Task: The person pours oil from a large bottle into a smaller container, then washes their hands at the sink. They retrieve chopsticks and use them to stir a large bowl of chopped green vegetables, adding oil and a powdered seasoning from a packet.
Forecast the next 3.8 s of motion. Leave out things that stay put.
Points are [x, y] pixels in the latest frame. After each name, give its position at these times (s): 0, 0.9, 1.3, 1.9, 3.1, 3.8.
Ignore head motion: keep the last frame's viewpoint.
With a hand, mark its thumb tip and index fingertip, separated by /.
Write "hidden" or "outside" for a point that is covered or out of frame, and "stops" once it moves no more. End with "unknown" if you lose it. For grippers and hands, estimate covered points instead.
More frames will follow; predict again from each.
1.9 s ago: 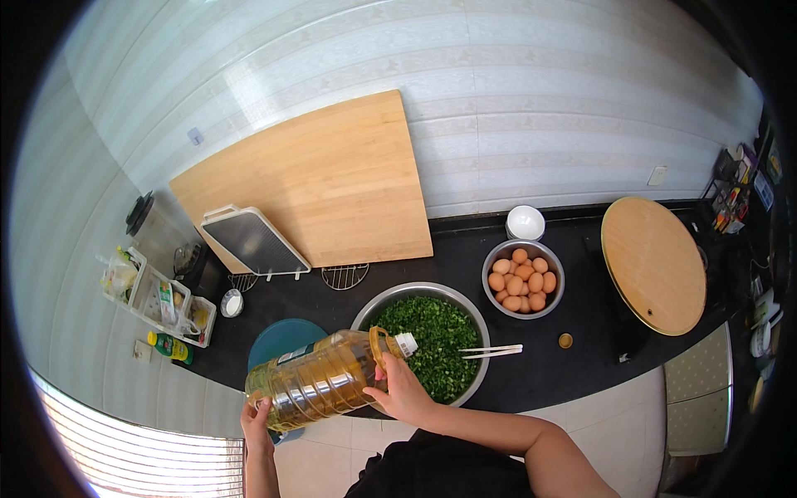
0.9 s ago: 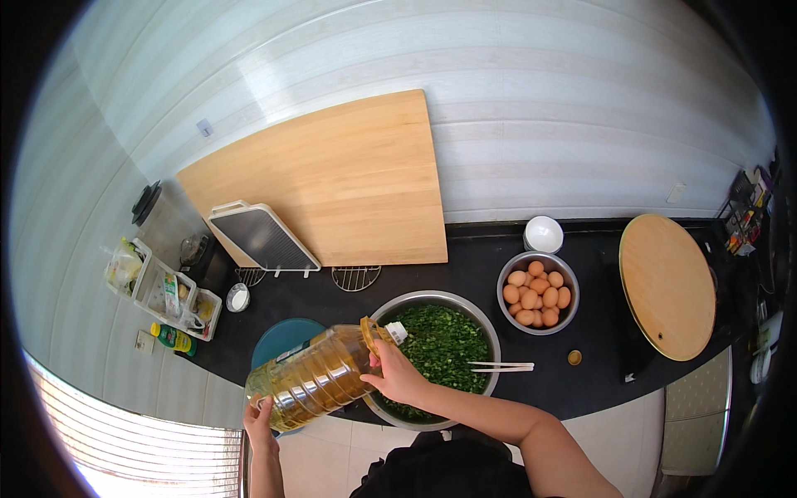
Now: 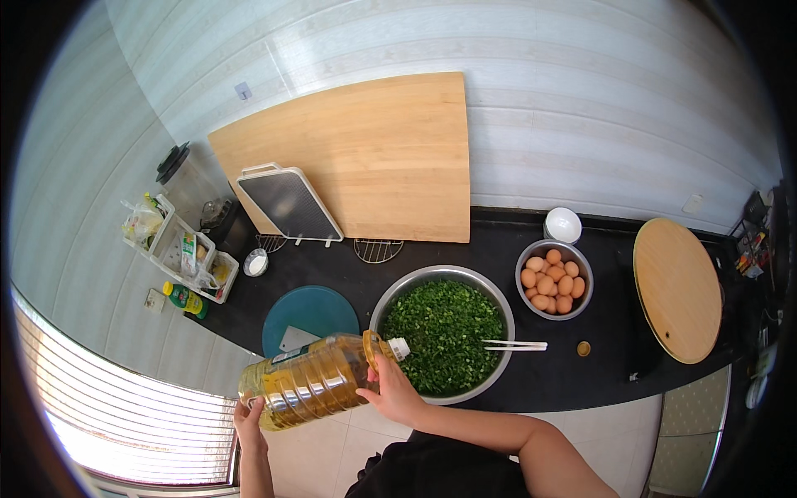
large cooking oil bottle: [314, 380] [354, 365] [350, 347] [316, 368] [502, 185] [506, 209]
left hand: [260, 400]/[253, 391] [295, 379]/[285, 368] [295, 365]/[287, 358] [270, 396]/[267, 394] [424, 288]/[436, 295] [346, 331]/[364, 331]
right hand: [362, 391]/[371, 365] [406, 383]/[421, 359] [402, 351]/[413, 326] [355, 362]/[362, 341] [467, 94]/[472, 104] [504, 150]/[506, 154]

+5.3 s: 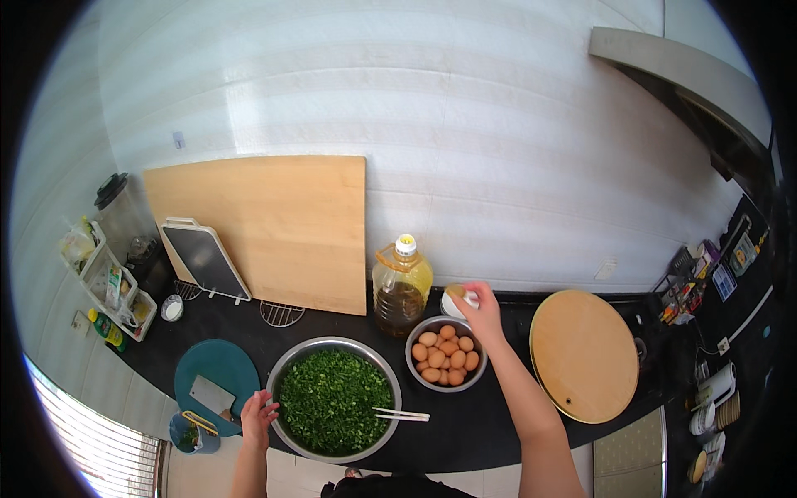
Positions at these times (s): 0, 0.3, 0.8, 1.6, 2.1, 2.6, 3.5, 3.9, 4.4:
gold bottle cap: [457, 290] [412, 242] [401, 239] [402, 241] [404, 241] stops
left hand: [254, 393]/[264, 392] [255, 398]/[263, 396] [256, 399]/[263, 397] [256, 396]/[263, 395] [260, 396]/[268, 394] [254, 402]/[261, 400] [340, 413]/[331, 385] [507, 453]/[512, 416] [631, 451]/[641, 416]
right hand: [455, 299]/[464, 291] [412, 251]/[417, 233] [405, 250]/[404, 237] [405, 232]/[417, 229] [406, 248]/[421, 236] [401, 310]/[410, 310] [473, 392]/[476, 392] [593, 471]/[611, 456] [653, 469]/[662, 459]

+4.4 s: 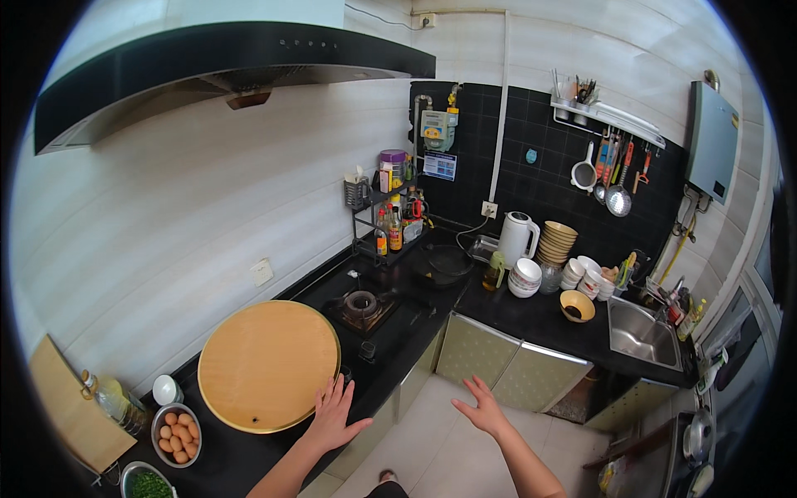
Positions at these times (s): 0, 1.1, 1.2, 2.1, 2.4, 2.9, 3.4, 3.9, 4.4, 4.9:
small seasoning box: [384, 179] [395, 171] [391, 173] [377, 204] [367, 319] outside outside [206, 476] [211, 490] [211, 490]
red-topped seasoning packet: hidden hidden hidden hidden [352, 335] [323, 485] [228, 470] [218, 462] outside outside
left hand: [371, 421]/[349, 383] [362, 301]/[337, 282] [361, 297]/[336, 279] [376, 286]/[351, 271] [369, 345]/[343, 334] [349, 496]/outside outside [226, 477]/[203, 485] outside outside
right hand: [454, 404]/[465, 380] [393, 194]/[391, 184] [389, 189]/[386, 177] [379, 211]/[381, 207] [365, 336]/[362, 334] [313, 465]/[308, 459] [226, 457]/[223, 452] [217, 454]/[217, 450] [198, 493]/[197, 490] outside

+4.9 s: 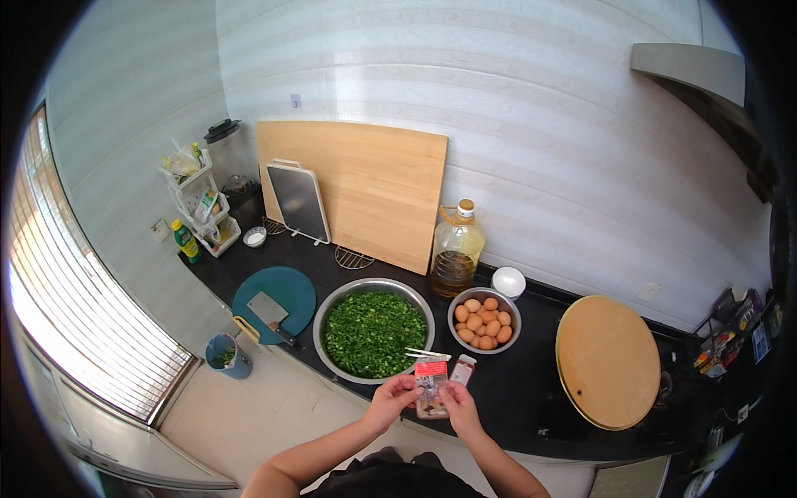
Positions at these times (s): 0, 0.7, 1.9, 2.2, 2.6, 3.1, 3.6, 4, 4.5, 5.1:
small seasoning box: [462, 372] [462, 372] [462, 372] [462, 372] [462, 372] [462, 372] [462, 372] [462, 372] [460, 377] [469, 395]
red-topped seasoning packet: [431, 387] [392, 336] [377, 307] [393, 305] [410, 331] [366, 319] [395, 339] [409, 364] [481, 418] [505, 412]
left hand: [417, 391]/[417, 380] [279, 340]/[280, 334] [282, 325]/[286, 324] [288, 324]/[290, 323] [292, 325]/[295, 323] [290, 322]/[293, 320] [315, 327]/[318, 325] [388, 366]/[393, 355] [454, 402]/[446, 379] [456, 407]/[465, 383]
right hand: [443, 390]/[441, 380] [394, 348]/[396, 328] [377, 318]/[380, 304] [392, 308]/[396, 295] [409, 336]/[412, 325] [366, 327]/[371, 307] [398, 341]/[408, 324] [413, 370]/[416, 354] [481, 421]/[481, 422] [509, 415]/[508, 412]

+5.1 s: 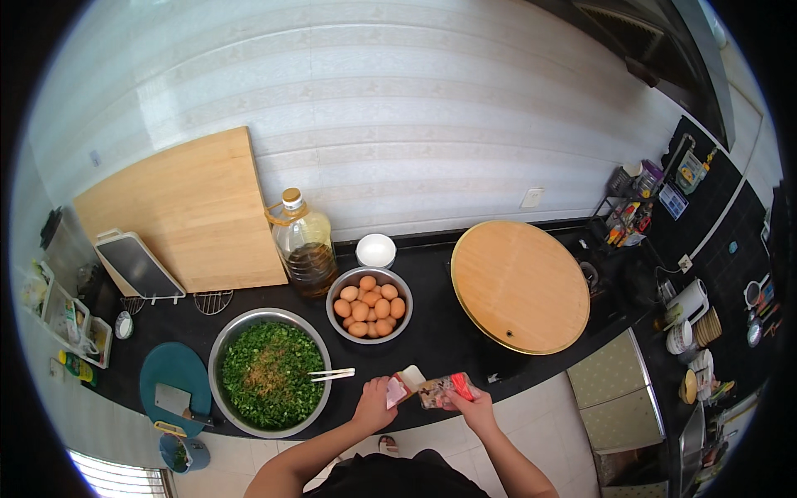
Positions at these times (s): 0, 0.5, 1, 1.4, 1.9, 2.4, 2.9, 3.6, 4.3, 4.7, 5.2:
red-topped seasoning packet: [443, 391] [414, 383] [417, 382] [416, 387] [413, 383] [406, 389] hidden hidden hidden hidden hidden
pair of white chopsticks: [333, 373] [333, 373] [333, 373] [333, 373] [333, 373] [333, 373] [333, 373] [311, 362] [276, 404] [293, 354] [258, 382]
left hand: [393, 404]/[387, 378] [384, 409]/[380, 382] [391, 410]/[386, 381] [388, 410]/[384, 383] [394, 409]/[388, 380] [395, 411]/[389, 382] [338, 421]/[334, 403] [242, 407]/[226, 394] [244, 410]/[235, 389] [245, 410]/[236, 392] [244, 412]/[234, 396]
right hand: [450, 392]/[448, 389] [421, 384]/[419, 380] [423, 382]/[421, 379] [418, 392]/[418, 385] [413, 390]/[420, 381] [413, 396]/[412, 392] [439, 369]/[442, 362] [320, 346]/[326, 352] [274, 401]/[282, 403] [293, 355]/[299, 358] [262, 382]/[263, 382]

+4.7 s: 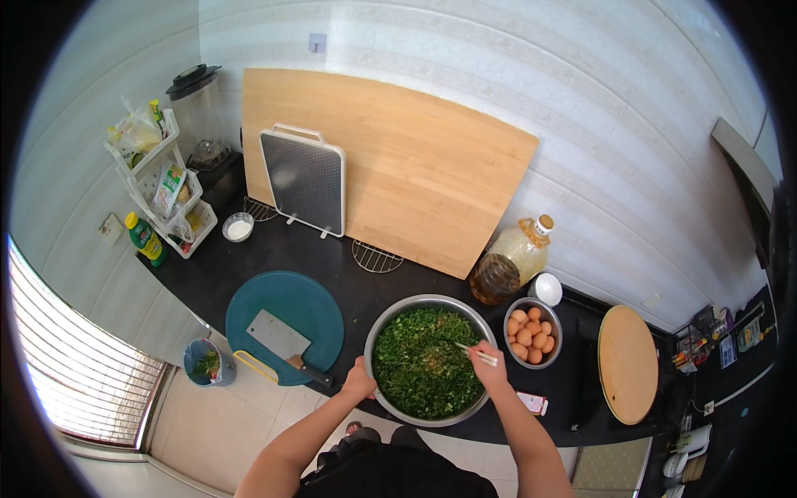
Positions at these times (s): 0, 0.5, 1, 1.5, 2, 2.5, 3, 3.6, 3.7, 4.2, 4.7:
pair of white chopsticks: [479, 355] [435, 369] [460, 394] [478, 359] [451, 350] [435, 380] [467, 382] [470, 357] [466, 376] [462, 337] [437, 373]
right hand: [468, 353]/[471, 357] [427, 368]/[427, 367] [447, 390]/[449, 391] [465, 358]/[468, 361] [441, 349]/[442, 352] [427, 378]/[425, 378] [459, 376]/[462, 378] [459, 355]/[458, 358] [454, 373]/[453, 374] [452, 336]/[452, 337] [427, 372]/[426, 372]

